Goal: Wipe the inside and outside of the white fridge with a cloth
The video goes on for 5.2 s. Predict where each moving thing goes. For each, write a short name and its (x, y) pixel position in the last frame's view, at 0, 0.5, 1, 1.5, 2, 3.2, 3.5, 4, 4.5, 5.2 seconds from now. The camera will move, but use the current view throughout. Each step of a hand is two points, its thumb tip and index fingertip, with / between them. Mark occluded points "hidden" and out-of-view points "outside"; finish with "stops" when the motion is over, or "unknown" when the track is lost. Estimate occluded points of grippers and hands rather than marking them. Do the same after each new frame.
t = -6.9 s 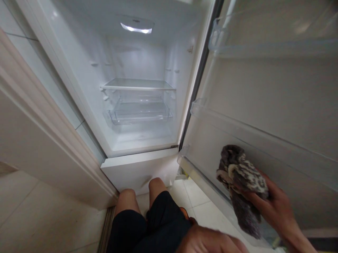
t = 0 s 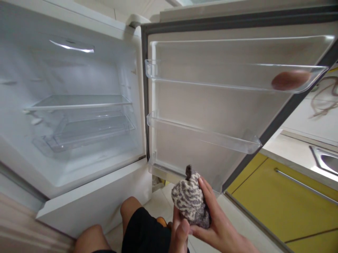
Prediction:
grey-brown patterned cloth: (190, 200) (257, 199) (223, 206) (228, 185) (163, 150) (192, 180) (187, 175) (151, 142) (154, 141) (201, 153)
white fridge door with clear shelves: (211, 112) (211, 112) (212, 110) (210, 109) (204, 110) (211, 110) (213, 112) (212, 117) (213, 119) (215, 115)
left hand: (182, 219)/(187, 195) (190, 190)/(186, 175) (181, 190)/(183, 173) (178, 195)/(183, 175) (184, 195)/(183, 177) (179, 193)/(182, 177) (180, 192)/(182, 178) (180, 193)/(182, 177) (180, 195)/(181, 178) (178, 199)/(180, 178)
right hand: (189, 225)/(199, 180) (248, 204)/(260, 187) (222, 203)/(223, 196) (227, 192)/(226, 174) (167, 157)/(159, 152) (199, 189)/(191, 179) (190, 176)/(184, 174) (155, 145)/(150, 144) (161, 143)/(153, 140) (211, 158)/(200, 148)

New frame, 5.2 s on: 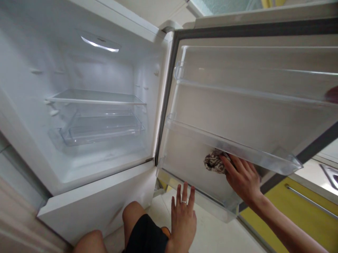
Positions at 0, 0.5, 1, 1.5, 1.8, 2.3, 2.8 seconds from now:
grey-brown patterned cloth: (219, 162) (215, 187) (189, 179) (168, 173) (173, 175) (214, 198) (226, 186)
right hand: (230, 168)/(218, 156) (225, 192)/(212, 182) unknown

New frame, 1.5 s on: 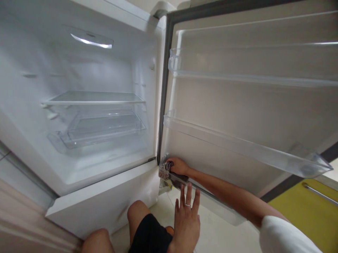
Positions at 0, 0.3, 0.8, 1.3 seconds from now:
grey-brown patterned cloth: (170, 172) (176, 175) (219, 199) (232, 189)
right hand: (172, 169)/(165, 166) (180, 176)/(174, 173) (222, 205)/(213, 196) (242, 196)/(230, 180)

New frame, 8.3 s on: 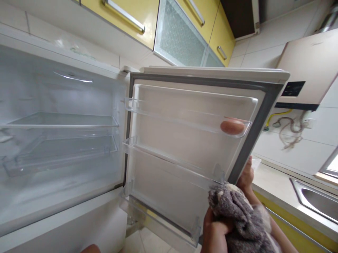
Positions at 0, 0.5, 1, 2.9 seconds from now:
grey-brown patterned cloth: (238, 218) (169, 201) (96, 145) (176, 149)
left hand: (245, 223)/(231, 204) (155, 175)/(160, 171) (101, 141)/(90, 140) (176, 150)/(176, 145)

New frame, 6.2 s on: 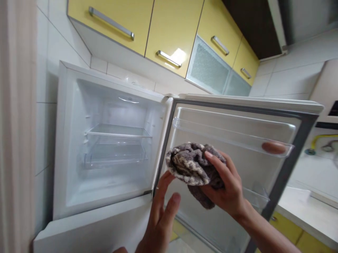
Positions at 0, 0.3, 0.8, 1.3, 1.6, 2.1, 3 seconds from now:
grey-brown patterned cloth: (194, 169) (304, 154) (226, 135) (172, 120) (186, 109) (212, 128) (214, 126)
white fridge door with clear shelves: (224, 172) (224, 172) (220, 172) (219, 176) (218, 175) (220, 171) (221, 171)
left hand: (176, 193)/(174, 174) (190, 176)/(192, 159) (191, 169)/(194, 165) stops
right hand: (202, 173)/(208, 152) (281, 161)/outside (226, 139)/(225, 118) (171, 110)/(166, 105) (186, 100)/(180, 99) (210, 124)/(194, 128) (221, 121)/(206, 122)

